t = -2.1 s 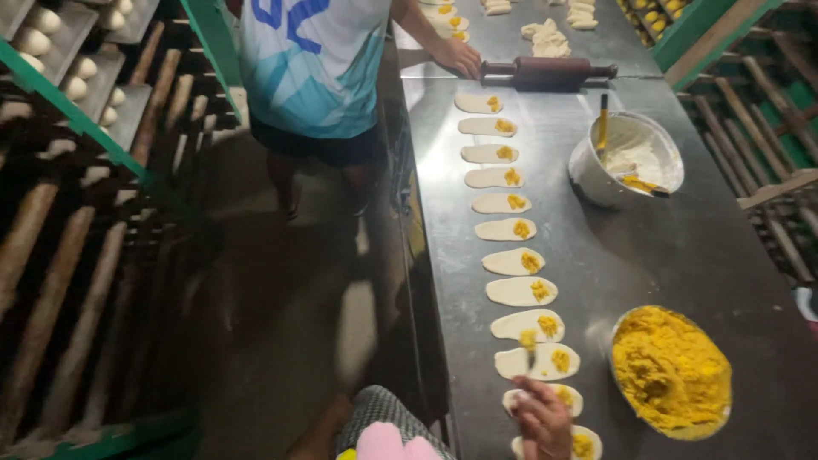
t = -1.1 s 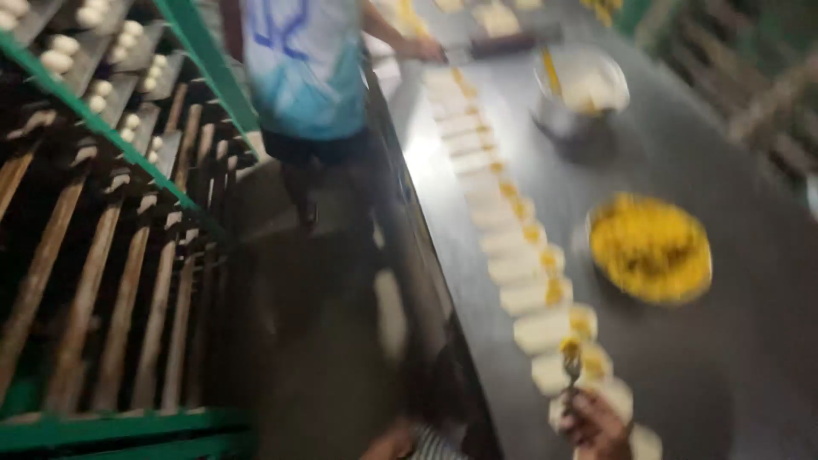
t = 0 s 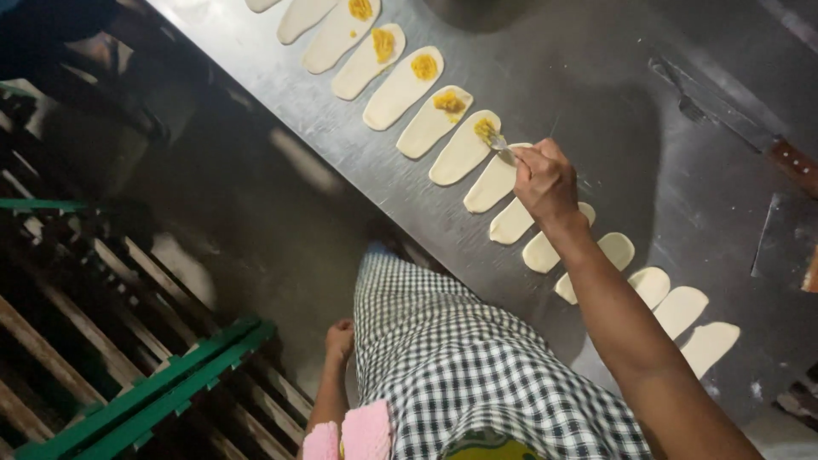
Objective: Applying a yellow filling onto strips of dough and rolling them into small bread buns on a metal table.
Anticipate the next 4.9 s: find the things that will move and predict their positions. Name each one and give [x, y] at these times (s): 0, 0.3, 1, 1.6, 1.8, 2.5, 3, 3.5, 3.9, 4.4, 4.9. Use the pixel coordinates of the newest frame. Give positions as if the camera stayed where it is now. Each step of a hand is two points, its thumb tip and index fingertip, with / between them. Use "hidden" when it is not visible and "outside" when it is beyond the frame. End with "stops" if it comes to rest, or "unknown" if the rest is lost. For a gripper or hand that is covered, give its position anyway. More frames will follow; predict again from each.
metal fork: [504, 147] [526, 158] [644, 216] [659, 102] [631, 102] [590, 234] [548, 255] [618, 283] [627, 158] [611, 135] [643, 238]
left hand: [355, 326]/[356, 325] [368, 311]/[366, 310] [373, 240]/[371, 234] [372, 251]/[370, 247] [364, 272]/[367, 275] [382, 302]/[384, 302] [360, 363]/[364, 361] [365, 344]/[366, 343] [368, 326]/[370, 329] [374, 329]/[376, 326] [373, 331]/[377, 330]
right hand: [523, 160]/[517, 151] [550, 173]/[540, 166] [657, 242]/[658, 227] [692, 120]/[681, 95] [664, 109]/[649, 92] [621, 256]/[616, 243] [567, 272]/[557, 263] [657, 301]/[644, 287] [648, 172]/[649, 164] [626, 157]/[623, 149] [656, 261]/[655, 251]

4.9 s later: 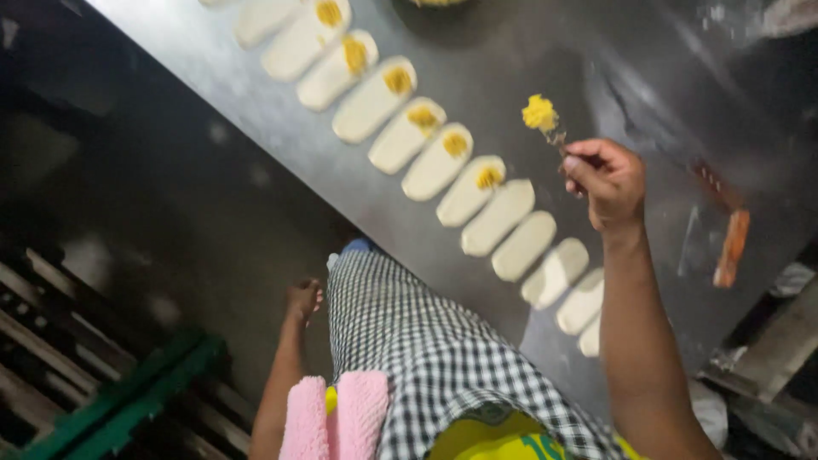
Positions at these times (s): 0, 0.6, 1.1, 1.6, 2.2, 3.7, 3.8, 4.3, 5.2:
metal fork: [559, 141] [485, 161] [561, 124] [556, 41] [566, 86] [545, 263] [563, 265] [531, 68] [508, 263]
left hand: [315, 282]/[320, 282] [329, 348]/[329, 350] [340, 330]/[330, 327] [323, 324]/[325, 322] [315, 311]/[317, 310] [315, 345]/[325, 343] [323, 345]/[327, 342] [306, 346]/[310, 345] [315, 332]/[314, 329]
right hand: [569, 160]/[569, 152] [504, 173]/[500, 169] [588, 144]/[585, 137] [579, 50]/[576, 44] [577, 107]/[579, 99] [580, 284]/[574, 272] [590, 278]/[584, 266] [557, 65]/[550, 64] [531, 278]/[528, 270]

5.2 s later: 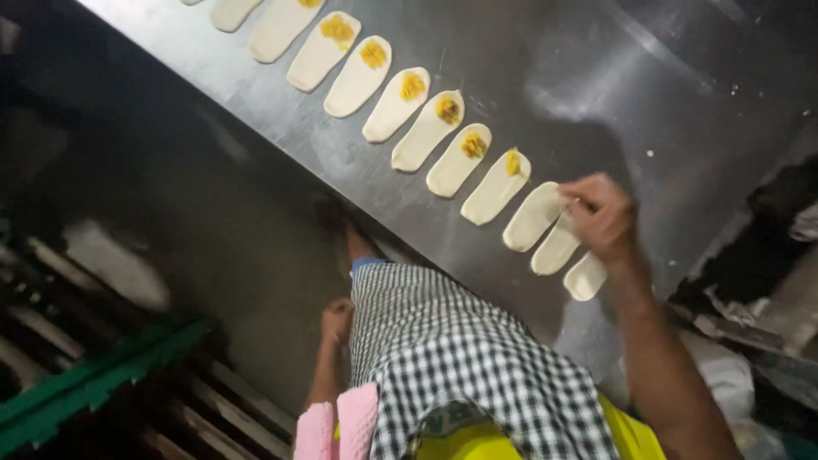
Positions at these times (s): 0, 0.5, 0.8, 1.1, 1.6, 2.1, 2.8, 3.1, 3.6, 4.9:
metal fork: [543, 184] [503, 186] [557, 186] [534, 46] [517, 3] [548, 45] [560, 230] [557, 219] [573, 231] [554, 239]
left hand: [353, 301]/[351, 298] [350, 344]/[350, 343] [355, 337]/[353, 335] [346, 330]/[348, 328] [341, 357]/[347, 359] [346, 322]/[351, 325] [342, 322]/[344, 320] [349, 337]/[346, 333] [335, 322]/[336, 317] [335, 332]/[334, 334]
right hand: [569, 195]/[565, 187] [522, 210]/[513, 195] [588, 201]/[581, 190] [567, 64]/[564, 55] [535, 5]/outside [567, 63]/[568, 59] [582, 247]/[577, 241] [584, 237]/[579, 233] [589, 247]/[589, 241] [577, 260]/[571, 259]

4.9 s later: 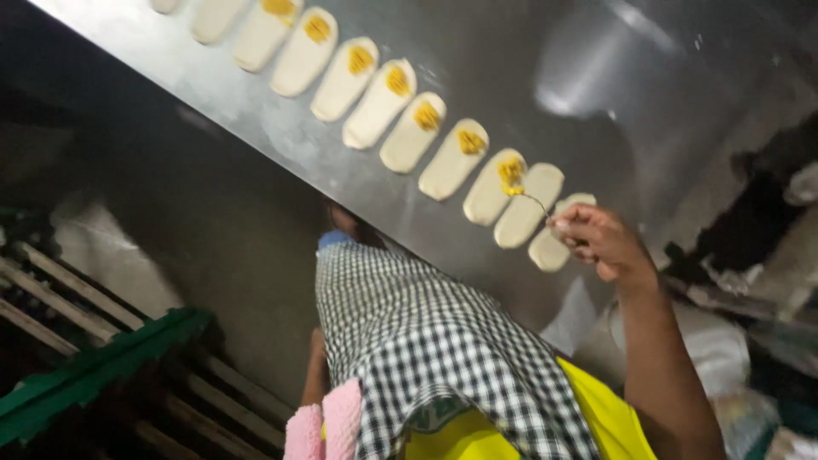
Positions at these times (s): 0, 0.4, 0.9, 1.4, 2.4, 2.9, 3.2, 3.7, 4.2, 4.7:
metal fork: [539, 206] [504, 55] outside outside outside outside outside outside [614, 232] [583, 247]
left hand: [336, 319]/[336, 322] [343, 319]/[341, 318] [329, 305]/[333, 306] [328, 299]/[330, 298] [328, 305]/[326, 305] [328, 303]/[330, 305] [327, 305]/[331, 306] [326, 294]/[328, 294] [337, 306]/[335, 303] [342, 338]/[342, 338]
right hand: [563, 225]/[557, 225] [523, 83]/[520, 77] outside outside outside outside outside outside [630, 247]/[630, 236] [602, 267]/[597, 259]

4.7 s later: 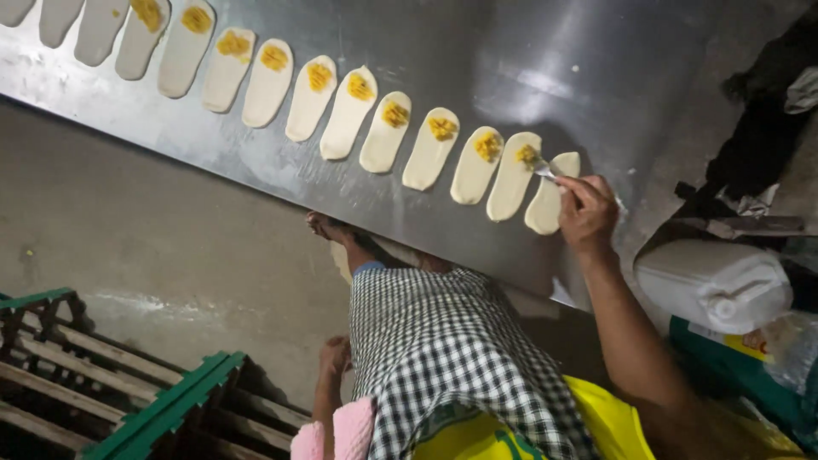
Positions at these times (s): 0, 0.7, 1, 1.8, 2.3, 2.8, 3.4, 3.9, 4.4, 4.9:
metal fork: [547, 172] [561, 191] [520, 97] outside outside [599, 140] [593, 229] [603, 253] [590, 249] [545, 293]
left hand: [349, 336]/[349, 337] [351, 330]/[347, 334] [352, 340]/[350, 338] [340, 345]/[344, 345] [336, 337]/[340, 336] [345, 315]/[347, 313] [362, 357]/[366, 356] [369, 365]/[369, 360] [358, 361]/[357, 361] [358, 359]/[356, 357]
right hand: [571, 187]/[563, 180] [579, 212]/[584, 196] [549, 111]/[539, 98] outside outside [624, 148]/[618, 140] [615, 242]/[611, 235] [633, 263]/[624, 254] [609, 255]/[603, 252] [562, 302]/[554, 296]

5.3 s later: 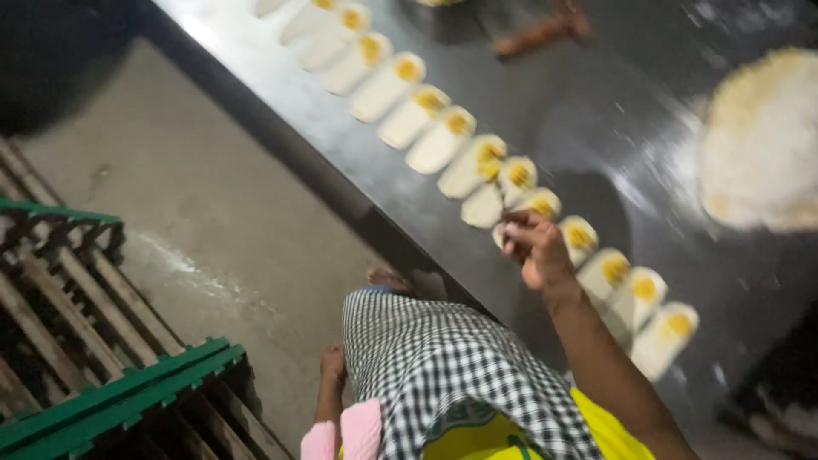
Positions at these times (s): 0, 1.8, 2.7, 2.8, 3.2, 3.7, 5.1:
oval dough strip: [663, 341] [663, 341] [663, 341] [663, 341] [663, 341] outside [764, 206]
left hand: [343, 347]/[346, 351] [418, 100]/[512, 112] [553, 218]/[552, 209] [583, 227]/[590, 221] [636, 223]/[650, 215] [650, 229]/[652, 227] [622, 236]/[631, 220]
right hand: [512, 227]/[505, 218] [517, 288]/[512, 281] [626, 356]/[629, 341] [643, 344]/[644, 331] [678, 262]/[681, 245] [669, 248]/[671, 242] [619, 239]/[637, 229]

